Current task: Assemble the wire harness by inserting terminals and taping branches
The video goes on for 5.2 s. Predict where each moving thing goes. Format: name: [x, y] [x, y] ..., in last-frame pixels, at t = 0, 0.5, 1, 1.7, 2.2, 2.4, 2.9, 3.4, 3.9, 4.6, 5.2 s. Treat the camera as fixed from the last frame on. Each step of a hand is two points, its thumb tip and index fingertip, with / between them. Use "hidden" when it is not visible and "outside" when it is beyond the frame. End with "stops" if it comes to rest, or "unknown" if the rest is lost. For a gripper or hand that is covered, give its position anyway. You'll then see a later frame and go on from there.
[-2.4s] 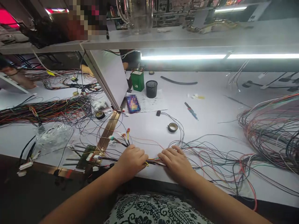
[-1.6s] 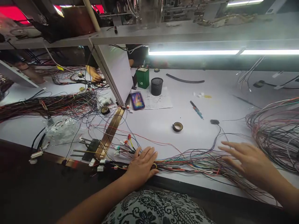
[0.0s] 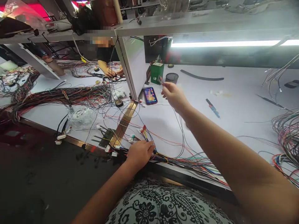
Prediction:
multicolored wire harness: [161, 159] [169, 161] [168, 162] [163, 158] [164, 158] [164, 158] [168, 159] [167, 154] [168, 149] stops
black connector with thin wires: [161, 82] [163, 101] [164, 102] [164, 99] stops
left hand: [153, 147]/[154, 143] [162, 165]/[164, 155] [158, 168]/[163, 164] [159, 166]/[160, 162] unknown
right hand: [162, 87]/[162, 86] [187, 159]/[180, 161] [179, 138]/[179, 142] [182, 144]/[170, 138] [185, 181]/[177, 180] [181, 178]/[174, 178] [173, 159]/[174, 161] [171, 149]/[167, 149] [181, 152]/[172, 150] [180, 154]/[174, 151] [183, 165]/[173, 164]

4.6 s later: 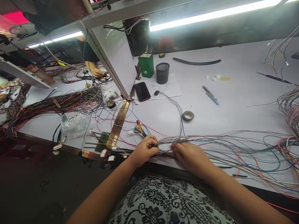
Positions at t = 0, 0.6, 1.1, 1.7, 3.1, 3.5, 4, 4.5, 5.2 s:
multicolored wire harness: [164, 148] [164, 150] [175, 145] [175, 145] [165, 150] [165, 150] [161, 147] stops
black connector with thin wires: [156, 93] [156, 93] [156, 93] [153, 95] hidden [163, 149] [156, 146] [155, 146] [153, 147]
left hand: [158, 149]/[158, 150] [160, 149]/[161, 150] [174, 142]/[174, 144] [177, 148]/[176, 148] [164, 150]/[163, 151] [157, 153]/[161, 155] [156, 151]/[158, 145] stops
right hand: [177, 150]/[171, 148] [180, 163]/[169, 164] [180, 150]/[174, 151] [164, 106]/[164, 97] unknown

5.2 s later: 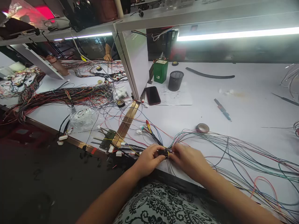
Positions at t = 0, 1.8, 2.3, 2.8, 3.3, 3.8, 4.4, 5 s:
multicolored wire harness: [168, 153] [168, 150] [168, 150] [167, 150] [177, 155] [174, 153] [198, 162] [204, 163]
black connector with thin wires: [162, 152] hidden [62, 126] [60, 138] [72, 121] [93, 128] hidden hidden
right hand: [172, 152]/[172, 152] [160, 160]/[153, 153] [168, 152]/[160, 150] [173, 156]/[160, 153] [185, 162]/[172, 157] [171, 156]/[165, 145] [204, 170]/[193, 161] [209, 174]/[204, 151]

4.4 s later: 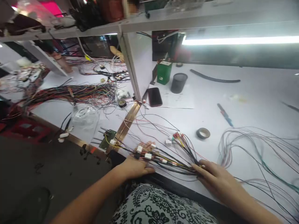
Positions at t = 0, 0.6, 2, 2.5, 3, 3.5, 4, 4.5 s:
multicolored wire harness: [197, 168] [203, 169] [230, 178] [207, 174] [206, 172] [201, 175] [206, 182] [210, 179]
left hand: [154, 169]/[155, 153] [206, 193]/[208, 162] [231, 194]/[228, 182] [169, 174]/[169, 154] [156, 170]/[157, 160] [150, 174]/[151, 166] [143, 168]/[148, 168] [144, 172]/[147, 169]
right hand: [204, 176]/[193, 166] [208, 181]/[204, 157] unknown

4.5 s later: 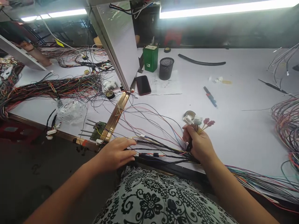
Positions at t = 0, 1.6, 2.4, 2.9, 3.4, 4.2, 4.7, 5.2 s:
multicolored wire harness: [190, 154] [186, 152] [181, 151] [187, 150] stops
left hand: [132, 156]/[135, 153] [113, 127]/[117, 125] [94, 104]/[94, 97] [63, 97]/[38, 62] [72, 132]/[76, 129] [144, 132]/[146, 128] [153, 144]/[150, 144] [143, 140]/[142, 141]
right hand: [187, 126]/[183, 130] [180, 142]/[179, 130] [178, 144]/[176, 133] [179, 141]/[176, 129] [180, 140]/[177, 127] stops

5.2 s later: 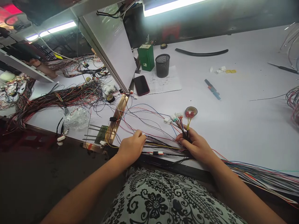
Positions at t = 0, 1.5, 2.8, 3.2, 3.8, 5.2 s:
multicolored wire harness: [188, 150] [187, 152] [188, 151] [198, 154] [201, 156] [192, 153]
left hand: [144, 140]/[143, 142] [120, 156]/[129, 152] unknown
right hand: [181, 139]/[179, 125] [180, 139]/[178, 127] [182, 140]/[180, 126] [194, 141]/[194, 128] [199, 143]/[194, 129] [191, 135]/[197, 121]

